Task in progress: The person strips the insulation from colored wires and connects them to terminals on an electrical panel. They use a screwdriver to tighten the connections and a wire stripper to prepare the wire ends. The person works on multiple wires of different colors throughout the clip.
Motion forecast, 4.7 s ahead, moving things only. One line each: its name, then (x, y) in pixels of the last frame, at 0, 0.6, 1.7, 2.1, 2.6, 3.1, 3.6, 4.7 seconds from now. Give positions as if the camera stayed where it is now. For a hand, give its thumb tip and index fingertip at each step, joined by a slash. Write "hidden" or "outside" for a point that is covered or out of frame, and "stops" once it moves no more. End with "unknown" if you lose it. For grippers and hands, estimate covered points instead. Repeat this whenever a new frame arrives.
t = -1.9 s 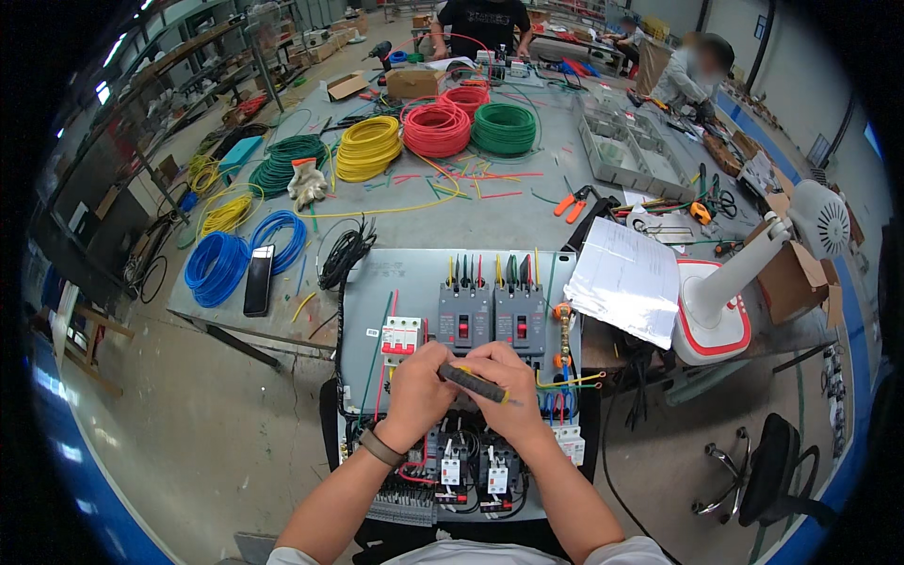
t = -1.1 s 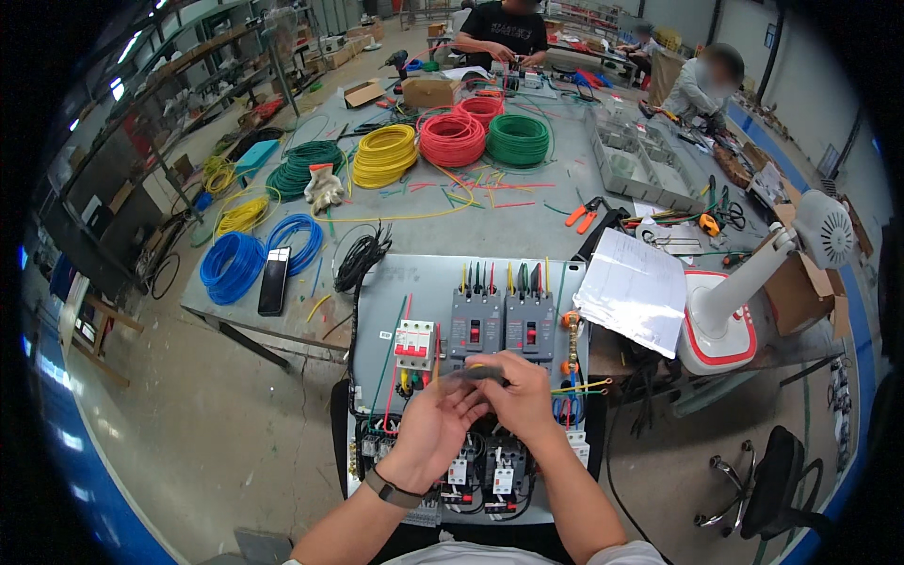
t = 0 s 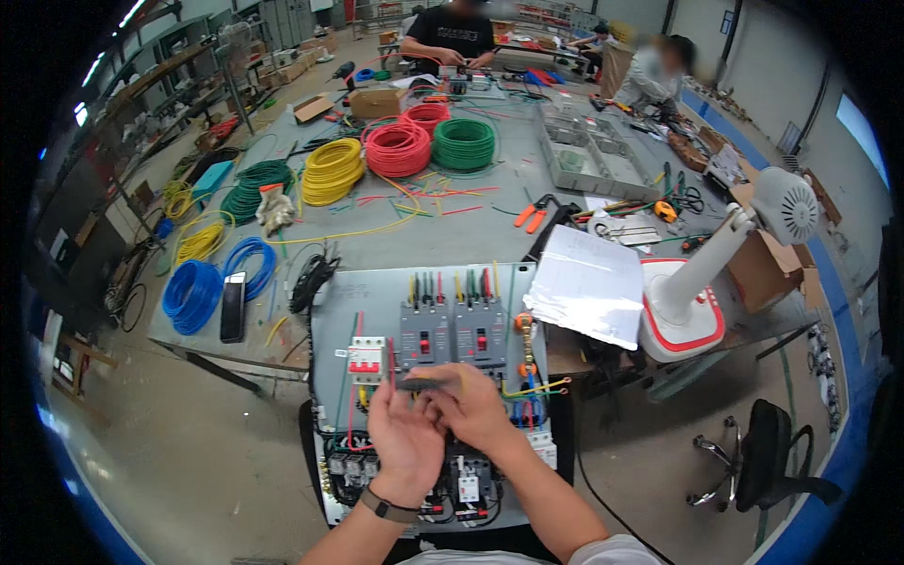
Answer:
yellow and black T-handle hex key: (427, 383) (419, 372) (412, 378) (429, 397) (470, 409) (561, 475) (573, 456) (578, 380)
small silver terminal bolt: hidden hidden hidden hidden hidden (459, 432) (457, 447) (484, 448)
left hand: (384, 378)/(423, 371) (380, 383)/(419, 375) (381, 383)/(417, 378) (385, 385)/(421, 378) (387, 401)/(417, 389) (452, 463)/(460, 429) (404, 491)/(406, 471) (354, 441)/(346, 434)
right hand: (437, 390)/(426, 370) (432, 391)/(418, 367) (430, 388)/(420, 374) (429, 392)/(419, 375) (435, 410)/(425, 396) (479, 449)/(472, 444) (494, 454)/(485, 449) (538, 413)/(522, 408)

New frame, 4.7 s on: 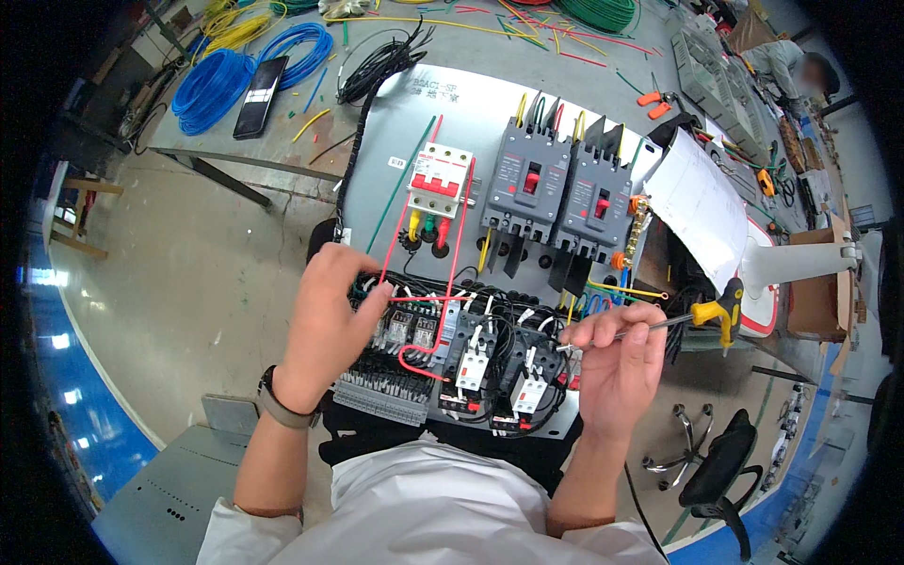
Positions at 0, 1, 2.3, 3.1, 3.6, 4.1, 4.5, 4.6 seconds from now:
yellow and black T-handle hex key: (706, 312) (680, 287) (617, 446) (792, 375) (798, 305) (742, 503) (773, 356) (765, 324)
short green wire: (395, 194) (267, 231) (540, 315) (578, 281) (580, 278) (580, 290) (570, 294) (568, 289)
small silver terminal bolt: (562, 347) (557, 377) hidden hidden hidden hidden hidden hidden
left hand: (381, 288)/(373, 276) (237, 284)/(257, 290) (560, 316)/(560, 263) (574, 344)/(574, 313) (583, 342)/(582, 322) (582, 345)/(574, 333) (574, 345)/(566, 334) (573, 347)/(563, 334)
right hand: (647, 329)/(626, 313) (621, 329)/(592, 313) (499, 427)/(512, 406) (631, 342)/(616, 336) (647, 317)/(619, 314) (612, 380)/(617, 355) (622, 317)/(608, 311) (623, 306)/(603, 307)

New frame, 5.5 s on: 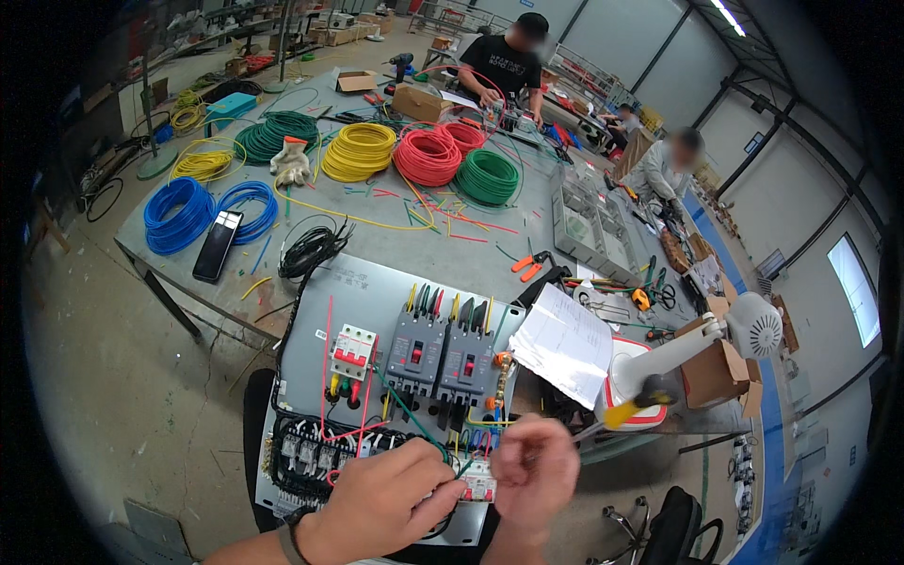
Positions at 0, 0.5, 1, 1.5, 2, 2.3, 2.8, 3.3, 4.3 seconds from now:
yellow and black T-handle hex key: (621, 412) (675, 510) (642, 547) (642, 551) (660, 563) outside outside (581, 563) (573, 551)
short green wire: (432, 441) (443, 440) (436, 438) (431, 433) (479, 483) (472, 476) (463, 464) (458, 479) (432, 439)
left hand: (460, 492)/(448, 481) (475, 499)/(492, 462) (470, 496)/(478, 469) (481, 498)/(479, 478) (534, 539)/(532, 517) (528, 533)/(514, 514) (507, 525)/(492, 504) (498, 541)/(485, 511) (479, 493)/(466, 477)
right hand: (561, 436)/(505, 438) (620, 492)/(542, 486) (581, 522)/(506, 497) (567, 516)/(505, 480) (628, 564)/(567, 506) (605, 556)/(548, 507) (572, 529)/(519, 501) (557, 548)/(515, 510) (533, 516)/(483, 469)

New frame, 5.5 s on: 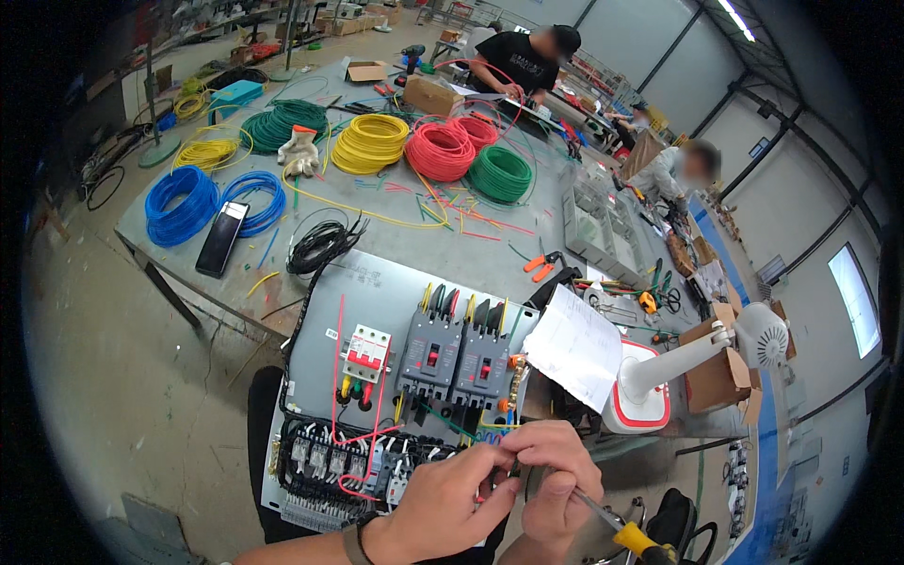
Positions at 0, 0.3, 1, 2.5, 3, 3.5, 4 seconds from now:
yellow and black T-handle hex key: (634, 538) (634, 547) (621, 525) (502, 373) (513, 384) (500, 407) (473, 414)
short green wire: (465, 431) (459, 439) (454, 435) (423, 403) (431, 398) (424, 401) (422, 404)
left hand: (518, 485)/(507, 464) (515, 490)/(505, 470) (498, 479)/(487, 460) (421, 411)/(414, 412) (427, 412)/(417, 406) (420, 415)/(413, 413) (413, 418)/(404, 418)
right hand: (562, 477)/(518, 453) (568, 496)/(521, 460) (536, 458)/(498, 441) (435, 391)/(447, 386) (446, 392)/(447, 386) (443, 402)/(446, 393) (436, 406)/(441, 400)

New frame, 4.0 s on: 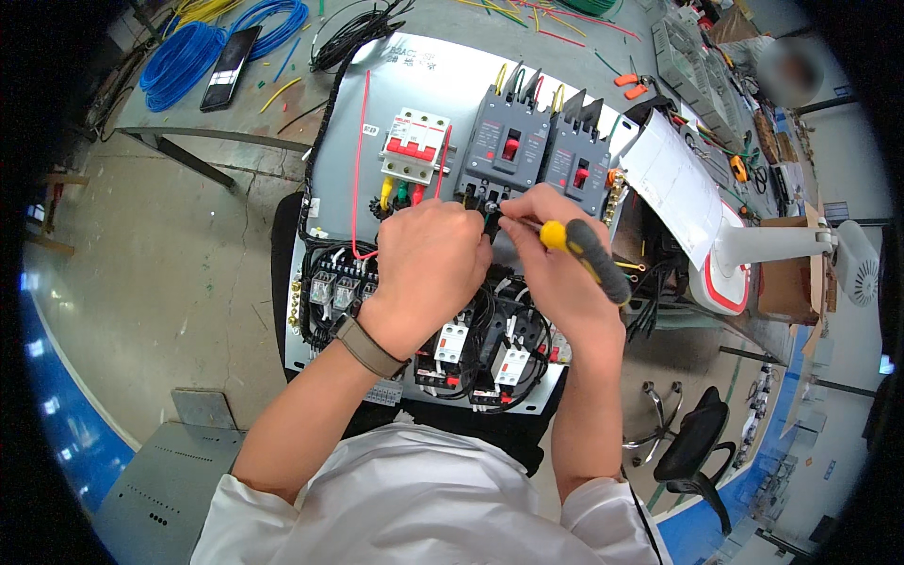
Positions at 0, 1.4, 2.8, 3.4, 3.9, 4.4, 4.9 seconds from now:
yellow and black T-handle hex key: (561, 237) (559, 188) (494, 210) (515, 223) (512, 198) (520, 222) (506, 197)
left hand: (475, 241)/(464, 240) (454, 251)/(476, 228) (454, 245)/(452, 239) (456, 246)/(458, 235) (455, 249)/(456, 237) (460, 246)/(465, 235) (549, 237)/(559, 158)
right hand: (509, 222)/(517, 213) (505, 200)/(503, 188) (486, 216)/(490, 190) (483, 214)/(488, 199) (490, 211)/(494, 200) (493, 206)/(494, 193) (488, 203)/(500, 193)

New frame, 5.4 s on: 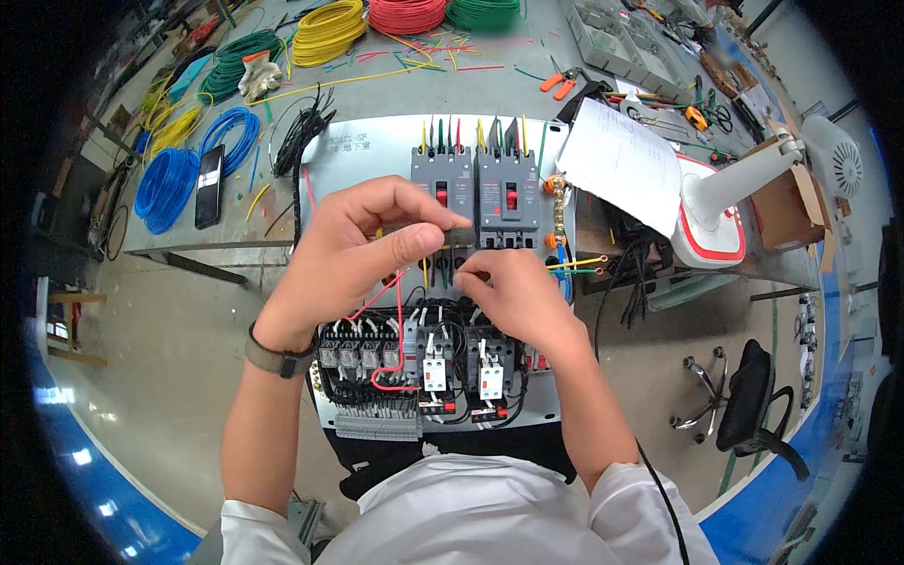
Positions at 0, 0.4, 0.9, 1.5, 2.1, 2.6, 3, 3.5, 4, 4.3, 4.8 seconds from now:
yellow and black T-handle hex key: (445, 237) (423, 233) (426, 209) (452, 216) (456, 218) (464, 238) (456, 223) (405, 270) (428, 243) (426, 252) (424, 260)
left hand: (441, 240)/(439, 221) (406, 204)/(426, 208) (470, 209)/(460, 190) (451, 246)/(458, 185) (486, 210)/(468, 195) (482, 246)/(472, 221) (490, 225)/(473, 202) (427, 280)/(422, 234) (463, 313)/(463, 279) (485, 287)/(480, 269) (484, 296)/(484, 272)
right hand: (464, 282)/(466, 282) (450, 292)/(453, 283) (449, 291)/(462, 301) (447, 290)/(458, 301) (435, 278)/(445, 282) (439, 285)/(448, 292) (444, 291)/(456, 291) (437, 290)/(419, 240) (438, 267)/(433, 226) (443, 272)/(452, 241) (427, 277)/(432, 246)

